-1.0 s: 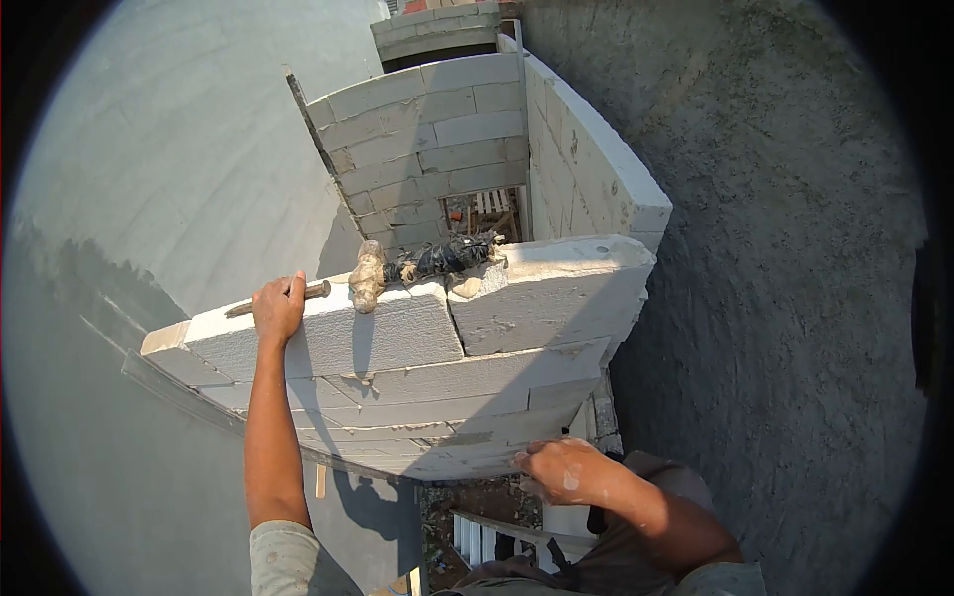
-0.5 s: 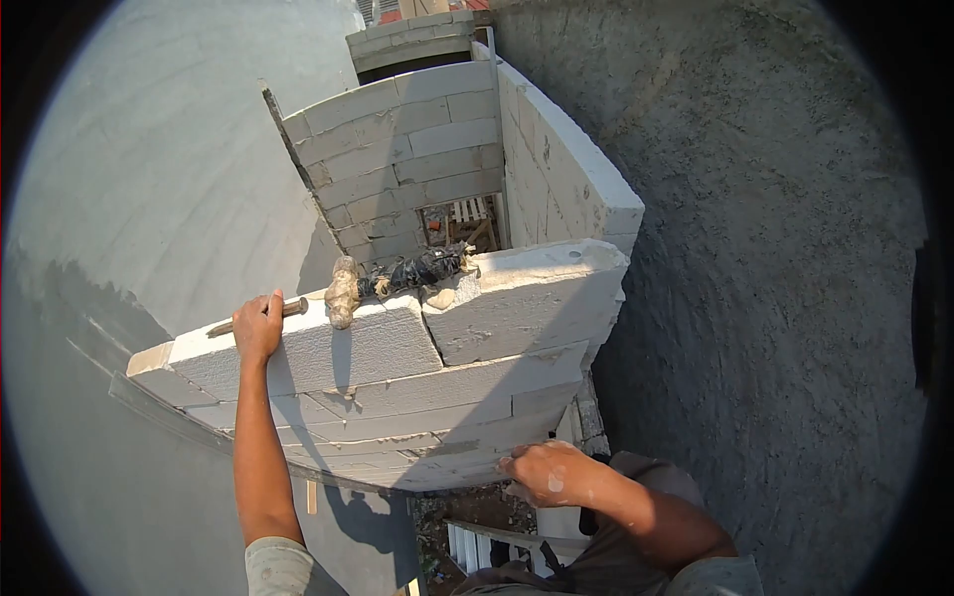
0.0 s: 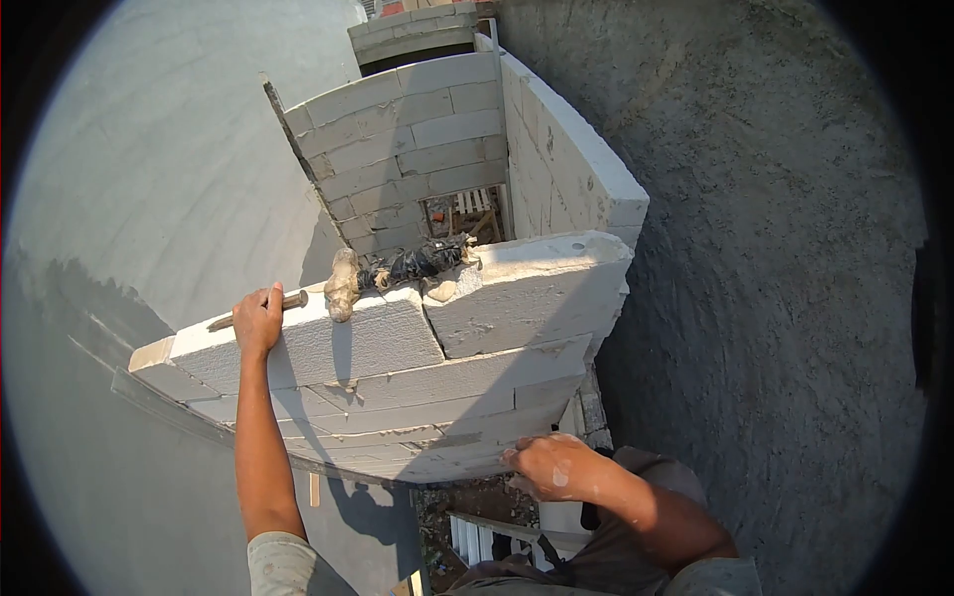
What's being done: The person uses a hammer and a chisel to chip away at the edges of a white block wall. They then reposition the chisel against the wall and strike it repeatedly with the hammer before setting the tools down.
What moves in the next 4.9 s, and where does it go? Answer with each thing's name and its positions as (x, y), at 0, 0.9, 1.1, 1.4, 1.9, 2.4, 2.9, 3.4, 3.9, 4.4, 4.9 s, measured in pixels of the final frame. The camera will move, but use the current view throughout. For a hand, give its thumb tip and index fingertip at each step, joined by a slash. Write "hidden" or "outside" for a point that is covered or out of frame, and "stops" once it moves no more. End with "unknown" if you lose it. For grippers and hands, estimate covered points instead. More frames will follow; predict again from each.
right hand: (524, 481)/(514, 460) (525, 482)/(516, 462) (524, 483)/(514, 463) (518, 493)/(509, 469) (512, 498)/(502, 476) (519, 490)/(508, 471) (529, 482)/(518, 468) (512, 487)/(496, 468) (519, 503)/(517, 483) (573, 511)/(574, 495) (518, 503)/(521, 487)

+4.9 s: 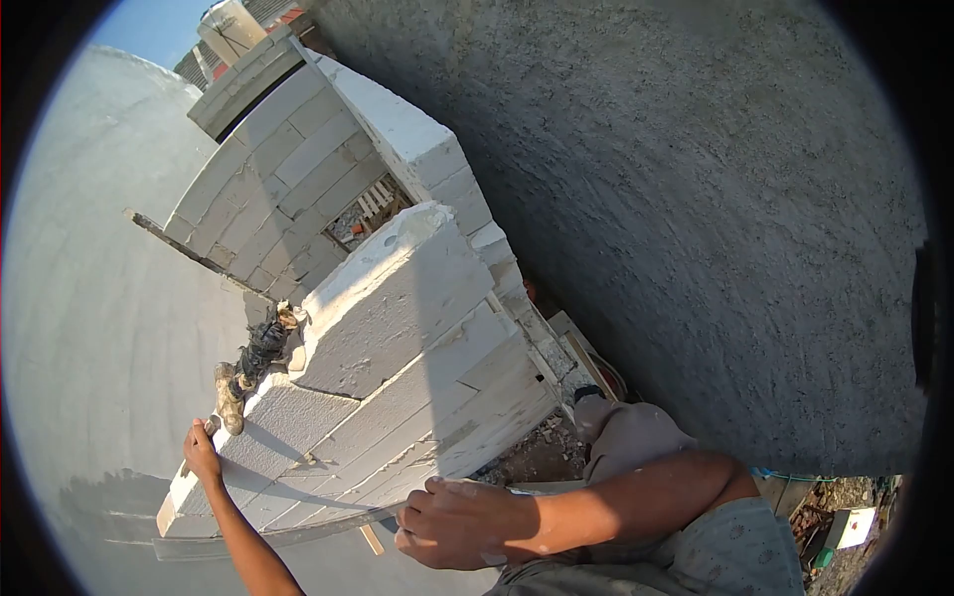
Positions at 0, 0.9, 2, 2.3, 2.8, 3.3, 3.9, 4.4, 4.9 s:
right hand: (430, 545)/(425, 530) (417, 537)/(413, 528) (418, 543)/(409, 534) (431, 534)/(417, 528) (432, 525)/(412, 517) (427, 527)/(410, 521) (420, 532)/(420, 522) (422, 530)/(418, 518) (423, 514)/(423, 504)

